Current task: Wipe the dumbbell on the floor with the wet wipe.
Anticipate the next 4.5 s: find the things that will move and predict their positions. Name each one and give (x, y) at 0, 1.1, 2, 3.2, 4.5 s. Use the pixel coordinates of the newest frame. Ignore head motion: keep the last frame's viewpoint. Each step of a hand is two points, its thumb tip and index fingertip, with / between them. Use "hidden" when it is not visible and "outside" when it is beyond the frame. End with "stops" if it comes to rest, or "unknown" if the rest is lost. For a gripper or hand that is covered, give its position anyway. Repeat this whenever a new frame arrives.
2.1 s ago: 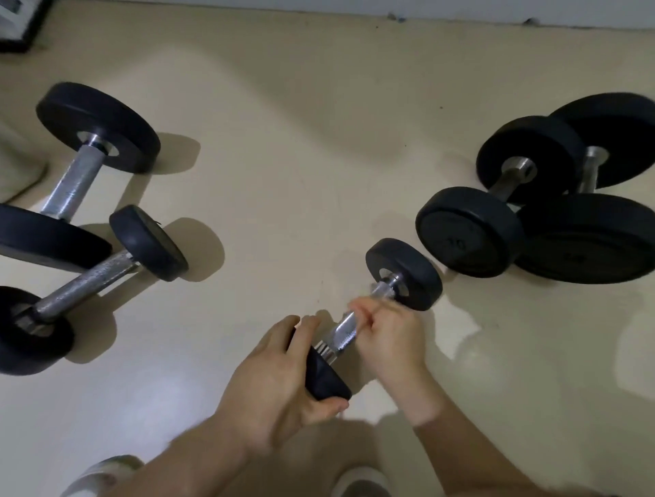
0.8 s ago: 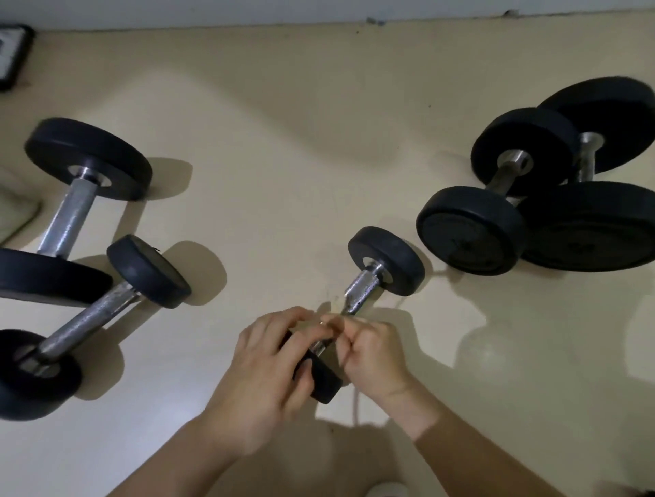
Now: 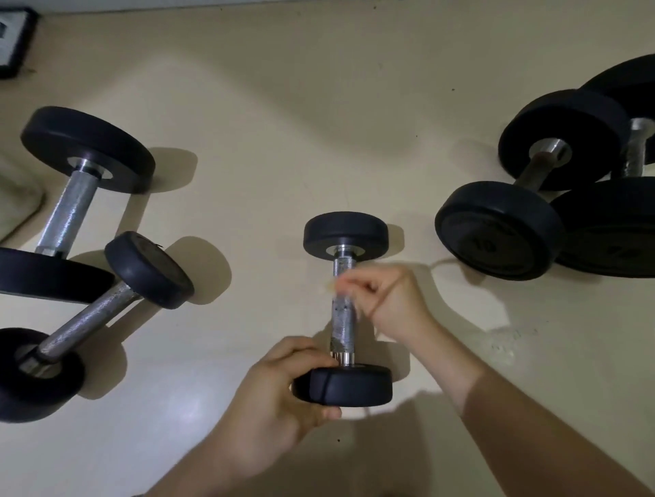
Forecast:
small black dumbbell with chrome handle: (344, 307) (286, 303) (239, 323) (174, 335) (113, 388)
yellow-stained wet wipe: (334, 288) (284, 337) (229, 278) (182, 291) (157, 304)
left hand: (340, 419)/(343, 365) (280, 407)/(296, 363) (206, 423)/(227, 392) (156, 424)/(136, 387) (148, 297)/(151, 295)
right hand: (337, 282)/(333, 280) (275, 319)/(277, 322) (237, 283)/(250, 290) (190, 292)/(197, 299) (158, 290)/(155, 277)

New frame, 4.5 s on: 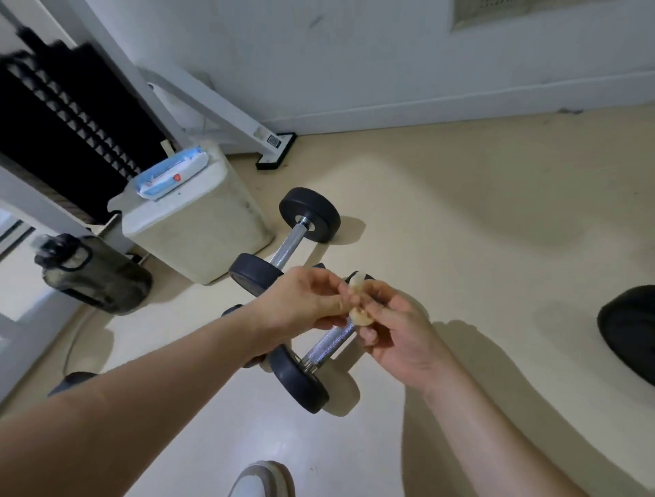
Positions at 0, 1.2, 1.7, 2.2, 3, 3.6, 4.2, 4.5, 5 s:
medium black dumbbell marked 10: (632, 330) (632, 330) (632, 330) (632, 330) outside (585, 319) (524, 331) (505, 321) (495, 336)
yellow-stained wet wipe: (359, 304) outside outside outside outside outside (538, 291) (533, 295) (534, 269)
left hand: (365, 295)/(356, 299) outside outside outside outside (578, 352)/(594, 317) (456, 311)/(497, 320) (493, 317)/(524, 316) (547, 385)/(550, 342)
right hand: (358, 298)/(360, 289) outside outside outside outside outside (551, 288)/(550, 283) (531, 298)/(539, 293) (551, 277)/(541, 272)

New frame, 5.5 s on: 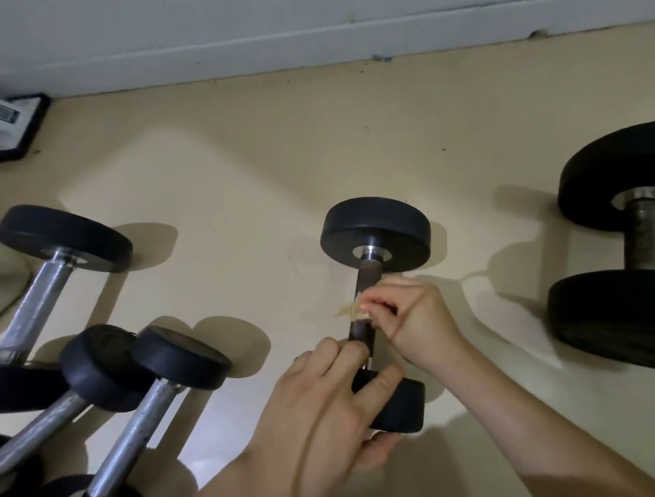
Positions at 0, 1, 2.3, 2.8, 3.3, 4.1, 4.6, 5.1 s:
medium black dumbbell marked 10: (364, 307) (391, 317) (377, 350) (382, 360) (410, 390) (409, 386) (412, 383) (422, 401)
yellow-stained wet wipe: (354, 309) (374, 329) (374, 335) (391, 311) (391, 357) (417, 332) (425, 341) (435, 348)
left hand: (386, 436)/(390, 369) (419, 442)/(413, 375) (305, 419)/(341, 411) (359, 450)/(330, 355) outside/(364, 418) (345, 459)/(398, 442) outside/(413, 479) outside/(409, 484)
right hand: (371, 302)/(360, 304) (383, 323)/(379, 327) (383, 332)/(374, 330) (396, 322)/(385, 315) (400, 354)/(390, 355) (423, 346)/(420, 345) (429, 355)/(422, 333) (438, 364)/(433, 356)

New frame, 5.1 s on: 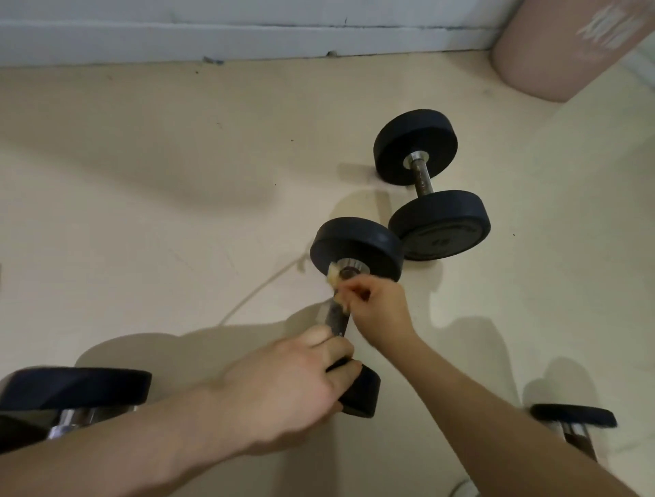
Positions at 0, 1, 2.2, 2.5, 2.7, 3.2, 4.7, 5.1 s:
medium black dumbbell marked 10: (341, 310) (356, 319) (377, 323) (378, 325) (382, 329) (387, 328) (422, 389) (413, 367)
yellow-stained wet wipe: (336, 280) (352, 303) (368, 298) (370, 301) (367, 324) (391, 293) (429, 359) (428, 365)
left hand: (336, 394)/(350, 366) (365, 405)/(372, 369) (382, 424)/(390, 378) (360, 435)/(396, 381) (332, 430)/(395, 377) (351, 369)/(417, 373) (360, 475)/(411, 474) (328, 405)/(393, 417)
right hand: (341, 289)/(336, 286) (354, 297)/(348, 290) (369, 293)/(367, 291) (373, 292)/(369, 291) (371, 315)/(365, 316) (395, 293)/(387, 293) (441, 361)/(433, 351) (432, 369)/(431, 354)

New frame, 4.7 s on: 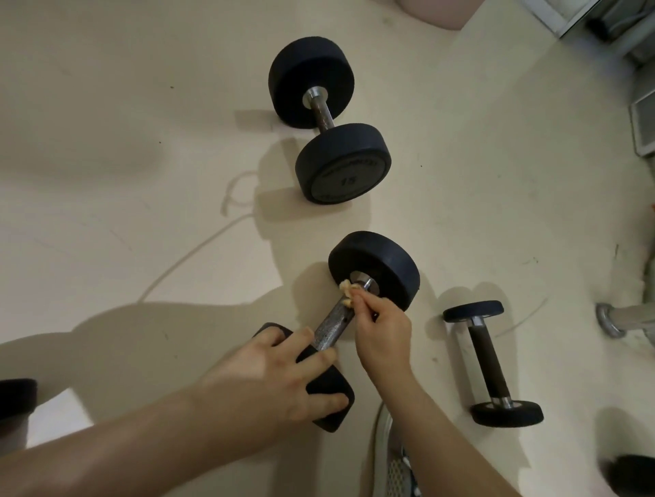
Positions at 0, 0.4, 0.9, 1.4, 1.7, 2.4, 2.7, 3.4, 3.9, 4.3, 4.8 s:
medium black dumbbell marked 10: (337, 321) (323, 303) (300, 284) (264, 260) (247, 236) (203, 195) (185, 179) (140, 136) (120, 122) (112, 109) (101, 97)
yellow-stained wet wipe: (347, 293) (349, 299) (296, 281) (277, 235) (262, 211) (196, 187) (196, 161) (152, 112) (115, 103) (100, 99) (74, 81)
left hand: (288, 410)/(333, 395) (245, 358)/(308, 351) (264, 343)/(252, 304) (247, 355)/(250, 306) (241, 305)/(222, 254) (166, 226)/(133, 159) (123, 177)/(106, 136) (111, 130)/(107, 120) (55, 80)/(59, 83) (35, 62)/(34, 68) (46, 95)/(48, 76)
right hand: (357, 292)/(350, 285) (353, 302)/(350, 288) (300, 280)/(300, 286) (276, 235)/(272, 247) (261, 212)/(256, 221) (196, 184)/(189, 182) (199, 156)/(190, 153) (154, 114)/(148, 109) (115, 94)/(117, 101) (97, 93)/(98, 102) (73, 79)/(77, 93)

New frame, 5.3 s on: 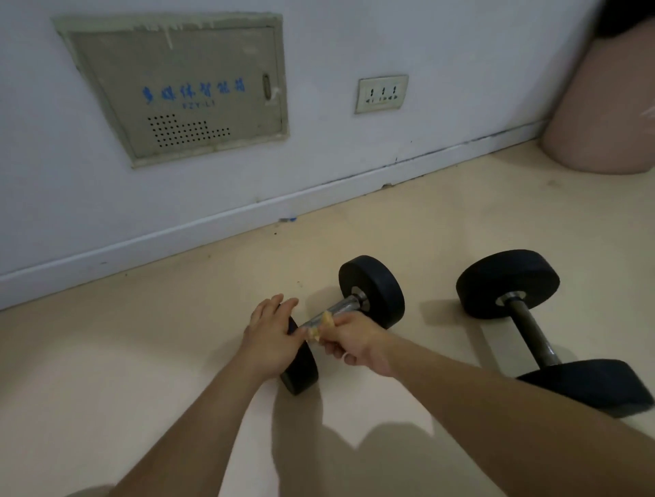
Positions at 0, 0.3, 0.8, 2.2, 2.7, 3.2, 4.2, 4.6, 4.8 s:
medium black dumbbell marked 10: (330, 316) (317, 295) stops
large black dumbbell marked 15: (533, 334) (533, 334) (533, 334) (542, 328) (517, 345) (509, 356) (532, 353) (549, 350) (555, 348)
yellow-stained wet wipe: (321, 326) (361, 309) (530, 349) outside (597, 380) (502, 328) (517, 331) (532, 326) (554, 360)
left hand: (302, 324)/(297, 299) (372, 305)/(372, 303) (524, 381)/(538, 327) outside/(625, 340) (603, 419)/(595, 373) (583, 426)/(573, 370) (645, 438)/(609, 375) outside/(640, 384) (611, 430)/(628, 363)
right hand: (315, 326)/(313, 341) (362, 334)/(362, 340) (561, 320)/(571, 320) outside (592, 364)/(587, 374) (505, 329)/(495, 317) (519, 330)/(511, 329) (532, 323)/(523, 323) (552, 357)/(542, 358)

